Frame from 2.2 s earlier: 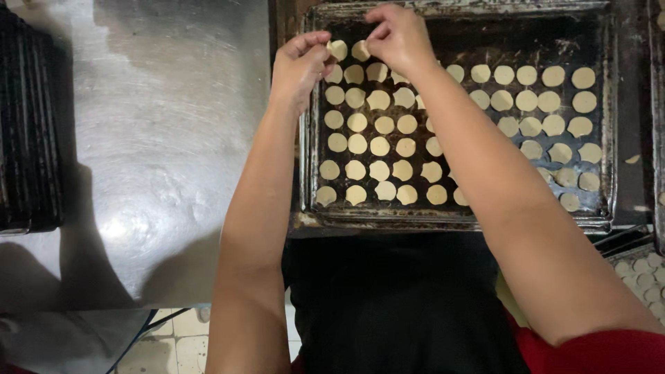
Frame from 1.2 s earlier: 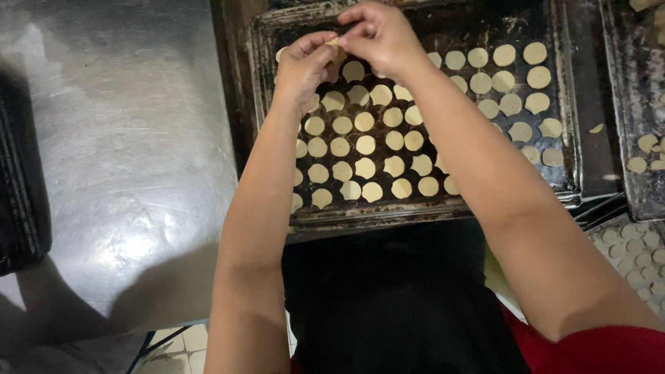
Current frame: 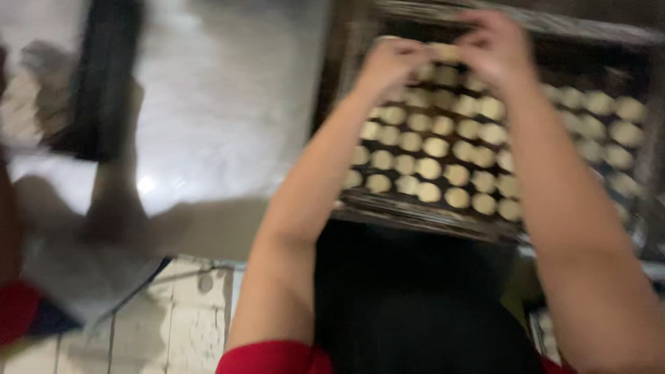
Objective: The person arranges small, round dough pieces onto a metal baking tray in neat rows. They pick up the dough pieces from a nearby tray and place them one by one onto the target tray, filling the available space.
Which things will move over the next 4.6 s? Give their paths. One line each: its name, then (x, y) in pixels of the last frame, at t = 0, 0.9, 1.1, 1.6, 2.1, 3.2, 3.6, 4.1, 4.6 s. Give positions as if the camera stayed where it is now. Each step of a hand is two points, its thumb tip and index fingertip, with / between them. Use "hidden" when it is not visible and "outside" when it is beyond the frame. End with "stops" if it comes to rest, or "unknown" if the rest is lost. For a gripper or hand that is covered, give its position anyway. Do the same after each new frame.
small stack of dough rounds: (424, 56) (446, 54) (463, 55) (480, 56) (509, 57) (565, 52) (575, 51) hidden hidden
round dough piece: hidden hidden hidden hidden hidden hidden (618, 48) (636, 54) (636, 54)
left hand: (431, 52)/(432, 58) (442, 48)/(448, 40) (463, 51)/(466, 42) (479, 49)/(484, 42) (510, 48)/(517, 43) (557, 44)/(570, 32) (566, 42)/(581, 35) (543, 30)/(553, 17) (518, 37)/(526, 27)
right hand: (457, 53)/(463, 20) (480, 44)/(489, 28) (480, 49)/(491, 31) (501, 53)/(513, 33) (539, 54)/(550, 32) (588, 52)/(605, 27) (610, 51)/(631, 26) (598, 46)/(622, 32) (576, 83)/(593, 52)

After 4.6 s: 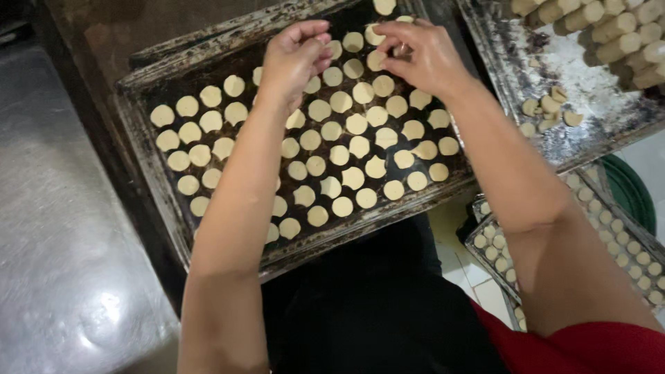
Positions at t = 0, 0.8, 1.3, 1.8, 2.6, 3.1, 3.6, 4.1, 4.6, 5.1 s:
small stack of dough rounds: hidden (464, 11) (347, 35) (339, 30) (322, 36) (310, 41) (322, 45) (322, 46) (304, 43) (277, 50)
left hand: (320, 39)/(324, 26) (375, 43)/(378, 31) (345, 33)/(345, 16) (338, 28)/(338, 12) (318, 29)/(322, 17) (304, 30)/(310, 24) (319, 32)/(325, 29) (318, 35)/(323, 27) (298, 39)/(299, 26) (269, 44)/(273, 32)
right hand: (388, 58)/(385, 29) (456, 30)/outside (359, 21)/outside (377, 12)/outside (361, 17)/outside (363, 24)/(345, 8) (362, 2)/(361, 3) (367, 3)/(376, 7) (315, 27)/(316, 6) (298, 34)/(302, 22)

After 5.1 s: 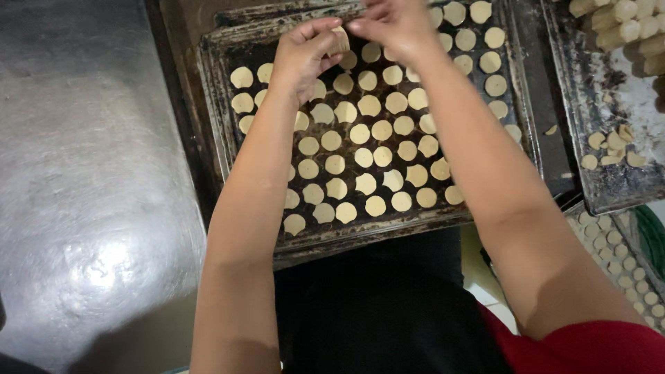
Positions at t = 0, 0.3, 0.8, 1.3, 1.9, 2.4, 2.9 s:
small stack of dough rounds: (337, 41) (316, 44) (284, 53) (262, 58) (237, 52) hidden hidden
left hand: (331, 33)/(337, 23) (311, 37)/(317, 26) (283, 45)/(287, 32) (258, 53)/(260, 37) (232, 53)/(230, 42) (208, 95)/(210, 79) (237, 190)/(223, 191)
right hand: (360, 27)/(366, 16) (345, 31)/(351, 19) (305, 39)/(305, 22) (271, 43)/(270, 25) (248, 43)/(245, 25) (338, 66)/(339, 45) (491, 131)/(497, 131)

